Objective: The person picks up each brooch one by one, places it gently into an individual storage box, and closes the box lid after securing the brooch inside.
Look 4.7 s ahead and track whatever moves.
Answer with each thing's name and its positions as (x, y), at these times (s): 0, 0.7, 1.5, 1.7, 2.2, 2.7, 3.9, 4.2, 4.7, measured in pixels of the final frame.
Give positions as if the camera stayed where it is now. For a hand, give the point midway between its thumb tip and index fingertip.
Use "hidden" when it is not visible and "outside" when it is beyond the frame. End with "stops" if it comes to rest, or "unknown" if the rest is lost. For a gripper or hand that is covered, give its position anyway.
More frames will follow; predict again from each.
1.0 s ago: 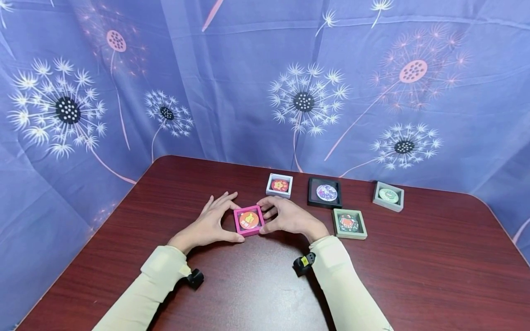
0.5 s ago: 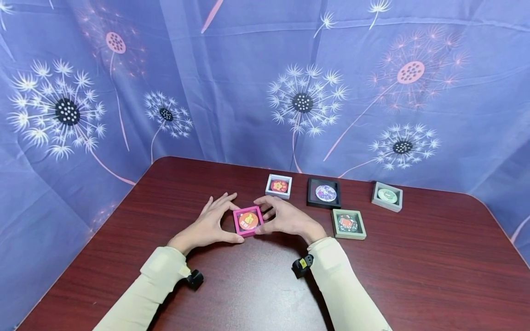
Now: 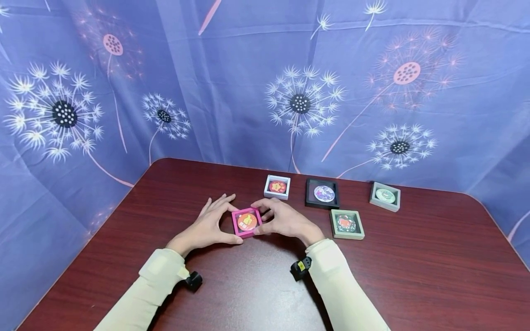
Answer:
pink square box with orange brooch: (247, 222) (253, 223) (275, 222) (278, 221) (288, 219) stops
left hand: (243, 229) (248, 227) (269, 222) (272, 222) (281, 218) stops
right hand: (255, 219) (261, 221) (283, 221) (286, 219) (296, 218) stops

